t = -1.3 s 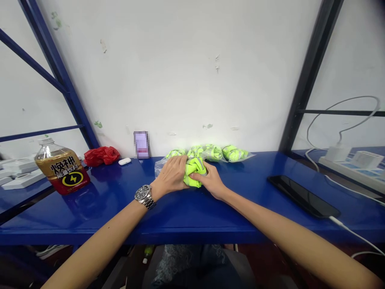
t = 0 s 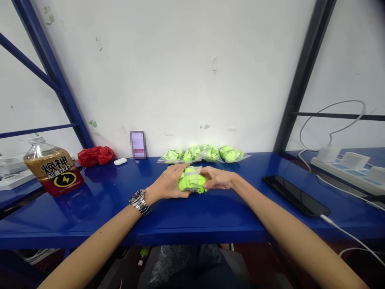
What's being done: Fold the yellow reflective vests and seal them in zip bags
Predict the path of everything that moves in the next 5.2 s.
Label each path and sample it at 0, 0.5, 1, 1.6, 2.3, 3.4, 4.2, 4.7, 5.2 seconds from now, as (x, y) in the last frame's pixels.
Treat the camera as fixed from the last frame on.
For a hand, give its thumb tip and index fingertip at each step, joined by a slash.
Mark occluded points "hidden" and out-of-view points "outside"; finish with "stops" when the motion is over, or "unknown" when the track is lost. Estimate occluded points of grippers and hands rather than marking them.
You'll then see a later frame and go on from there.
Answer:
yellow reflective vest: (191, 181) (186, 175) (187, 171) (186, 176) (189, 175) (177, 172) (188, 173) (193, 177) (193, 175)
clear zip bag: (189, 179) (187, 175) (187, 171) (186, 176) (191, 174) (177, 171) (188, 170) (193, 175) (193, 173)
left hand: (188, 192)/(191, 166) (191, 186)/(187, 161) (194, 182)/(187, 160) (193, 190)/(187, 163) (196, 185)/(190, 157) (178, 174)/(169, 165) (173, 156)/(173, 157) (174, 157)/(178, 151) (172, 156)/(175, 157)
right hand: (202, 188)/(195, 181) (187, 178)/(185, 176) (193, 174)/(197, 175) (189, 173)/(193, 172) (193, 168)/(199, 169) (190, 179)/(193, 176) (201, 160)/(204, 159) (207, 157)/(207, 154) (208, 158)/(208, 160)

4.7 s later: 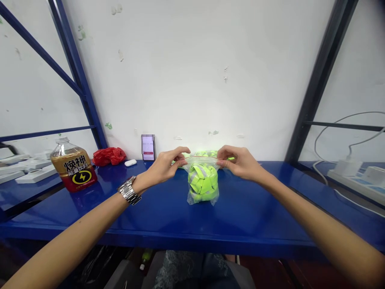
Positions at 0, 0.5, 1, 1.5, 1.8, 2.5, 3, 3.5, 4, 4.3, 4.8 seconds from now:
left hand: (185, 161)/(189, 156) (183, 160)/(186, 162) (184, 162)/(185, 165) (185, 164)/(185, 166) (193, 164)/(191, 165) (184, 165)/(189, 169) (192, 165)/(191, 167) (198, 166)/(196, 169) (198, 166)/(197, 169) (196, 166)/(196, 169) (191, 169)/(198, 169)
right hand: (218, 163)/(217, 160) (218, 164)/(218, 167) (218, 167)/(216, 167) (217, 166)/(216, 167) (215, 166)/(216, 167) (211, 165)/(212, 168) (209, 165)/(210, 167) (210, 167)/(210, 169) (209, 167)/(210, 169) (210, 166)/(211, 169) (216, 170)/(209, 170)

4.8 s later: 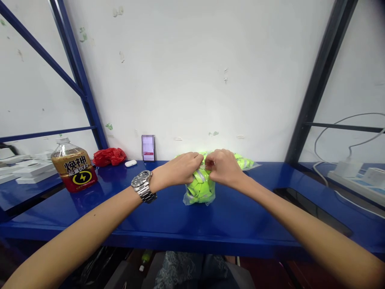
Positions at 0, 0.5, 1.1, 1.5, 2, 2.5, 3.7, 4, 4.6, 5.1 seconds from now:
yellow reflective vest: (200, 187) (201, 188) (200, 185) (199, 183) (200, 183) (181, 199) (158, 160) stops
clear zip bag: (200, 187) (200, 188) (200, 184) (199, 183) (199, 182) (185, 201) (156, 161) (159, 161) stops
yellow reflective vest: hidden hidden hidden hidden hidden (182, 160) (182, 160) (183, 159) (195, 170) (196, 169)
clear zip bag: hidden hidden hidden hidden hidden (181, 162) (181, 162) (182, 161) (195, 175) (195, 174)
left hand: (191, 169)/(198, 170) (201, 171)/(200, 174) (193, 167)/(191, 170) (194, 164)/(189, 166) (189, 165)/(184, 168) (175, 210)/(183, 200) (174, 166)/(176, 156) (180, 166)/(183, 166) (200, 175)/(196, 179) (201, 174)/(196, 179)
right hand: (216, 170)/(209, 171) (215, 171)/(211, 174) (219, 169)/(214, 171) (218, 165)/(214, 167) (224, 168)/(216, 169) (211, 185)/(211, 185) (205, 190)/(207, 192) (203, 190)/(204, 191) (194, 186)/(199, 185) (197, 181)/(199, 187)

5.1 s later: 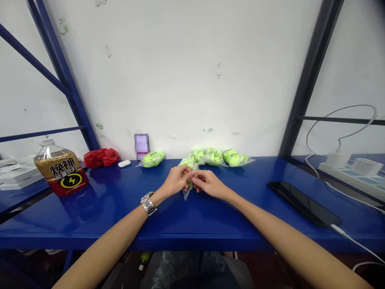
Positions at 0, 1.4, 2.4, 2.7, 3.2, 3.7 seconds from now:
left hand: (195, 172)/(191, 177) (195, 181)/(194, 184) (195, 183)/(194, 188) (195, 181)/(192, 187) (194, 183)/(193, 186) (191, 181)/(189, 184)
right hand: (192, 180)/(194, 185) (194, 183)/(195, 188) (194, 178)/(196, 187) (193, 182)/(194, 186) (198, 183)/(196, 187) (199, 178)/(201, 184)

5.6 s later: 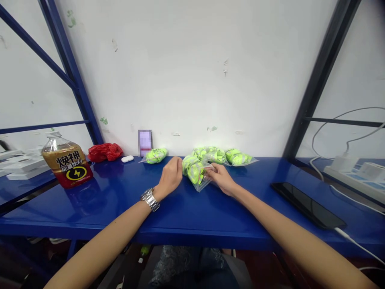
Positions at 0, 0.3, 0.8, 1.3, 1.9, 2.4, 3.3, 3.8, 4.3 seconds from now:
yellow reflective vest: (194, 169) (196, 174) (190, 174) (194, 176) (205, 174) (208, 169) (222, 175) (221, 175) (217, 175)
clear zip bag: (196, 173) (198, 175) (193, 175) (195, 177) (203, 174) (177, 164) (179, 179) (175, 162) (172, 164)
left hand: (181, 161)/(183, 164) (178, 161)/(181, 169) (172, 159)/(173, 168) (175, 160)/(177, 168) (184, 163)/(184, 174) (161, 156)/(164, 164) (196, 190)/(187, 194) (178, 165)/(177, 165) (217, 184)/(211, 172)
right hand: (205, 171)/(207, 172) (210, 170)/(212, 169) (201, 171)/(203, 179) (200, 177)/(204, 179) (212, 173)/(216, 173) (217, 169)/(222, 172) (233, 161)/(230, 158) (220, 161)/(220, 163) (221, 156)/(222, 155)

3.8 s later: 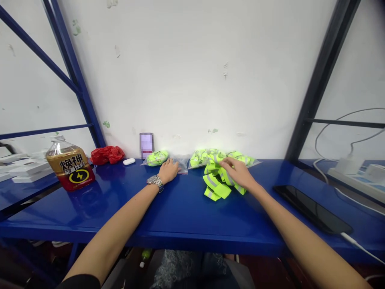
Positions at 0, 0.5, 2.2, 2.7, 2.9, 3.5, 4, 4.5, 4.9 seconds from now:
yellow reflective vest: (223, 177) (219, 178) (204, 163) (206, 164) (205, 163) (206, 162) stops
left hand: (180, 168)/(178, 167) (219, 187)/(213, 174) (198, 189)/(199, 180) (201, 203)/(205, 183) (200, 197)/(199, 182) (198, 192)/(198, 175) (195, 189)/(199, 170) (192, 182)/(192, 163) (193, 183)/(192, 162)
right hand: (221, 163)/(222, 166) (223, 158)/(224, 157) unknown

